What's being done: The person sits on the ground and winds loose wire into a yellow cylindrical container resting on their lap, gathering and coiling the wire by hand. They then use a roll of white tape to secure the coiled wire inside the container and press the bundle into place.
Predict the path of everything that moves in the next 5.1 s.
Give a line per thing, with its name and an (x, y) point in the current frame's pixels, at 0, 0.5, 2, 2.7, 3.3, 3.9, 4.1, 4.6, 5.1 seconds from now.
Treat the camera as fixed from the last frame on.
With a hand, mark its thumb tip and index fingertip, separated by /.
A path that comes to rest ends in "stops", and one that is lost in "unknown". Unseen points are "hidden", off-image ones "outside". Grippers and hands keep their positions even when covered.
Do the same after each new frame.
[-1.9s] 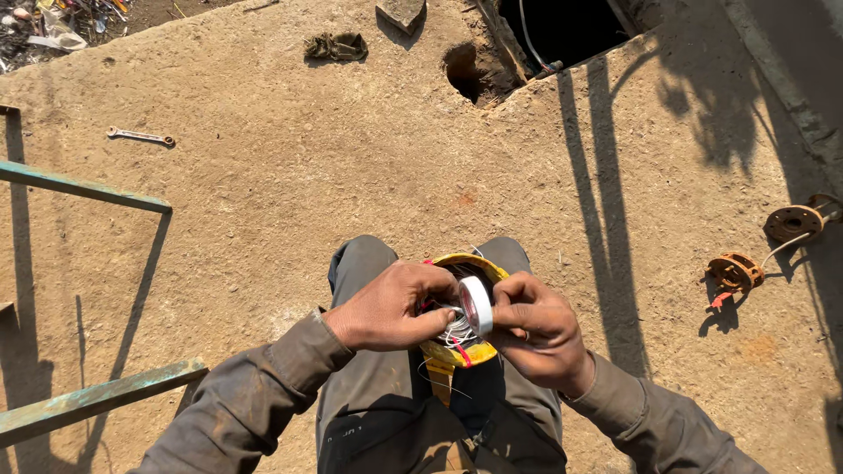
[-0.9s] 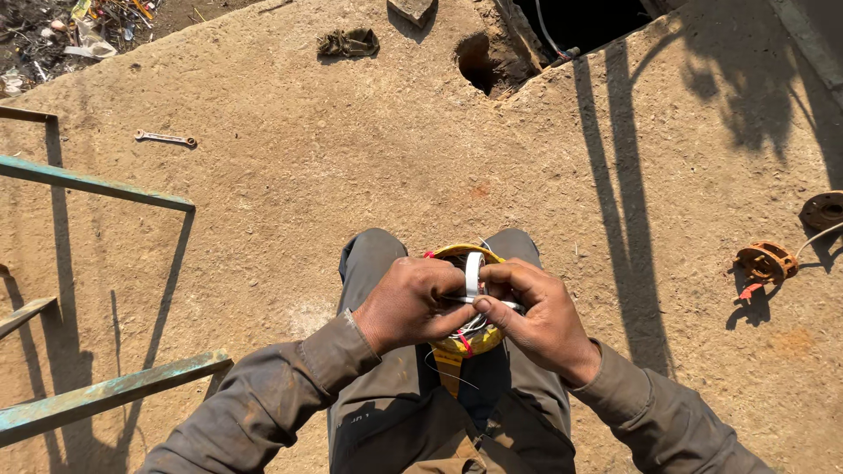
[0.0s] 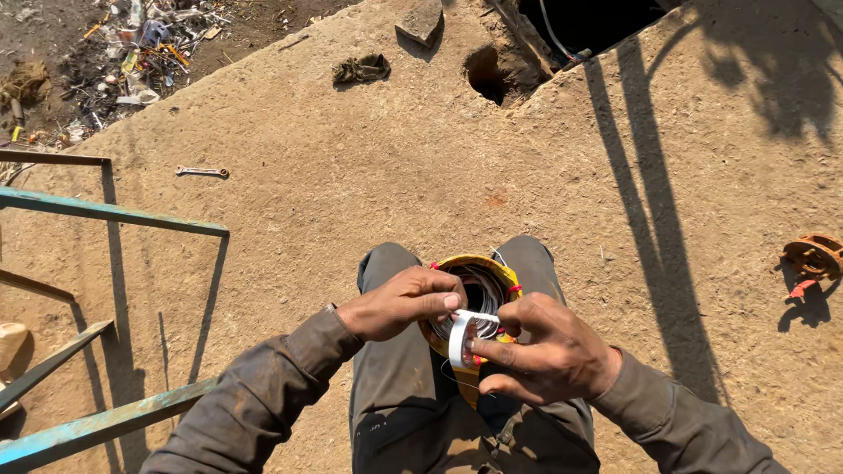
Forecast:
roll of white tape: (461, 342) (465, 319) (472, 354) (476, 353) (473, 359) (470, 355) (466, 292) (471, 352) (496, 277)
left hand: (464, 305)/(458, 318) (456, 307)/(458, 320) (474, 329)/(438, 323) (470, 353)/(437, 326) (475, 344)/(444, 326) (474, 326)/(435, 326) (469, 329)/(444, 316) (472, 332)/(446, 319) (473, 318)/(460, 310)
right hand: (494, 390)/(485, 351) (479, 347)/(472, 323) (507, 358)/(488, 351) (502, 353)/(484, 351) (498, 361)/(482, 356) (490, 364)/(476, 358) (501, 319)/(489, 305) (484, 351)/(479, 348) (500, 310)/(485, 296)

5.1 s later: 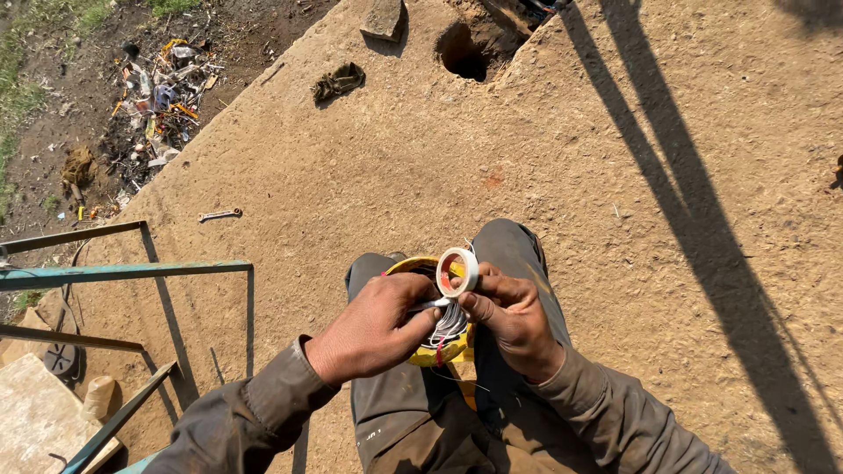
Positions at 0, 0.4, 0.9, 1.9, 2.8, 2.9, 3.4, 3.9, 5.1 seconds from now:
roll of white tape: (457, 271) (433, 293) (443, 332) (419, 286) (430, 281) (427, 278) (445, 279) (434, 298) (457, 282)
coiled white wire: (445, 316) (445, 317) (440, 317) (433, 325) (432, 328) (434, 326) (436, 318) (437, 317) (443, 319)
left hand: (436, 317)/(430, 309) (441, 329)/(417, 316) (446, 342)/(412, 328) (426, 317)/(411, 305) (417, 315)/(410, 298) (423, 314)/(412, 298) (429, 315)/(433, 297) (437, 328)/(416, 314) (442, 331)/(426, 318)
right hand: (465, 304)/(450, 292) (467, 318)/(465, 311) (470, 342)/(467, 348) (453, 328)/(445, 305) (444, 318)/(454, 293) (430, 336)/(442, 290) (452, 302)/(437, 298) (476, 316)/(467, 295) (444, 301)/(427, 286)

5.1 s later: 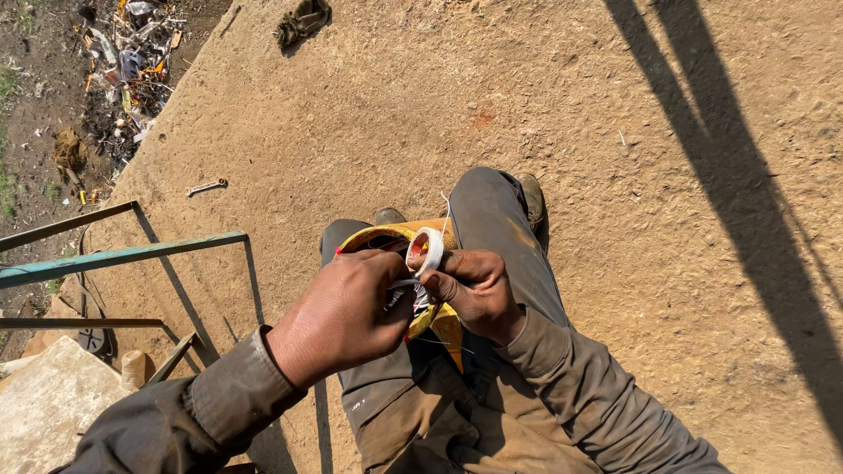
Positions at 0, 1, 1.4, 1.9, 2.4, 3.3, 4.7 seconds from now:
roll of white tape: (424, 250) (392, 246) (425, 248) (402, 250) (427, 256) (415, 245) (403, 253)
left hand: (412, 304)/(396, 290) (388, 292)/(377, 265) (390, 273)/(392, 260) (403, 288)/(406, 264) (401, 258)/(395, 263) (406, 296)/(395, 276) (398, 302)/(379, 283)
right hand: (409, 273)/(393, 257) (398, 275)/(403, 248) (411, 273)/(408, 256) (415, 269)/(409, 241) (406, 281)/(399, 259) (406, 267)/(395, 246) (392, 271)/(376, 254)

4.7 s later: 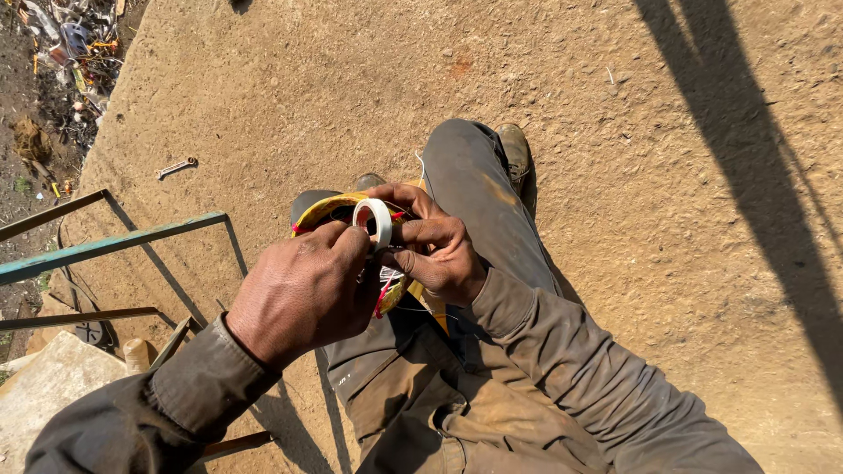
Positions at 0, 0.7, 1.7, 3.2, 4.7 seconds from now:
roll of white tape: (373, 224) (380, 298) (343, 255) (349, 242) (392, 257)
coiled white wire: (389, 273) (386, 257) (371, 272) (359, 280) (379, 286)
left hand: (375, 276)/(353, 258) (368, 280)/(353, 271) (358, 302)/(370, 271) (332, 271)/(335, 196) (385, 285)/(375, 229)
right hand: (359, 245)/(340, 229) (391, 310)/(370, 290) (380, 267)/(369, 252) (380, 273)/(357, 248) (370, 282)/(357, 233)

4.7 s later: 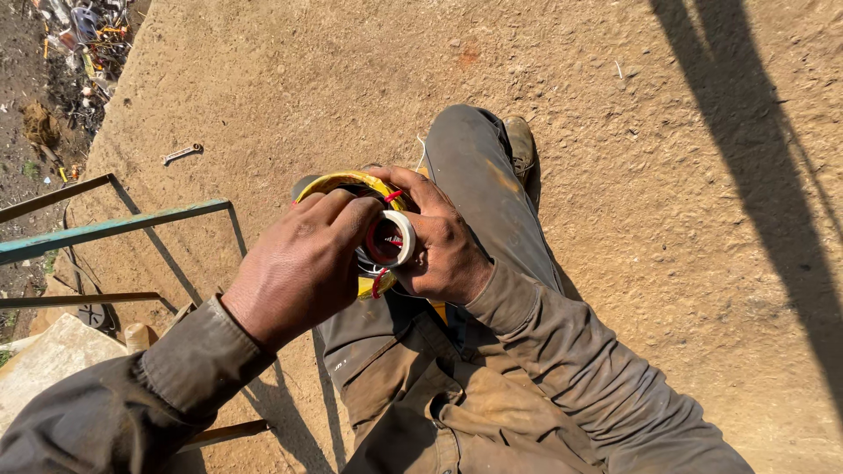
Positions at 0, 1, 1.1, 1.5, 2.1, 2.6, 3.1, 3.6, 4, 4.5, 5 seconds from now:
roll of white tape: (389, 238) (404, 238) (416, 231) (376, 236) (396, 256) (408, 229) (370, 242) (423, 221) (429, 217) (437, 213) (431, 210)
coiled white wire: (375, 267) (386, 256) (387, 255) (391, 251) (394, 262) (392, 255) (392, 249) (397, 245) (401, 243) (403, 235) (406, 227)
left hand: (381, 267)/(372, 209) (398, 274)/(386, 220) (394, 260)/(385, 220) (369, 265)/(372, 244) (385, 291)/(410, 224) (390, 244)/(385, 211) (371, 312)/(381, 273) (422, 264)/(400, 213) (378, 283)/(374, 272) (428, 256)/(410, 229) (392, 290)/(393, 273)
right hand: (367, 264)/(355, 213) (384, 246)/(373, 209) (380, 252)/(372, 213) (388, 237)/(381, 220) (390, 243)/(379, 215) (384, 242)/(378, 207) (389, 234)/(384, 218) (393, 227)/(385, 196) (400, 232)/(390, 215) (399, 235)/(409, 156) (408, 238)/(398, 225)

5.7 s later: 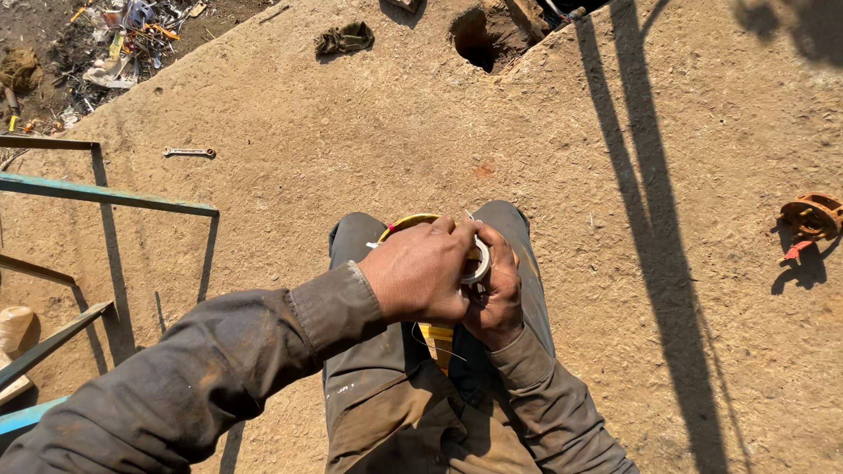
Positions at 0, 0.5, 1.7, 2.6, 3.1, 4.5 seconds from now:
roll of white tape: (470, 261) (430, 252) (464, 256) (478, 253) (434, 240) (462, 237)
coiled white wire: (442, 281) (438, 284) hidden hidden (424, 286) (435, 294)
left hand: (460, 297)/(463, 235) (426, 291)/(456, 262) (451, 297)/(453, 241) (474, 284)/(454, 259) (412, 255)/(432, 197) (460, 267)/(434, 237)
right hand: (440, 282)/(453, 249) (448, 273)/(445, 257) (436, 276)/(443, 252) (445, 264)/(454, 234) (440, 272)/(436, 252) (442, 262)/(444, 248)

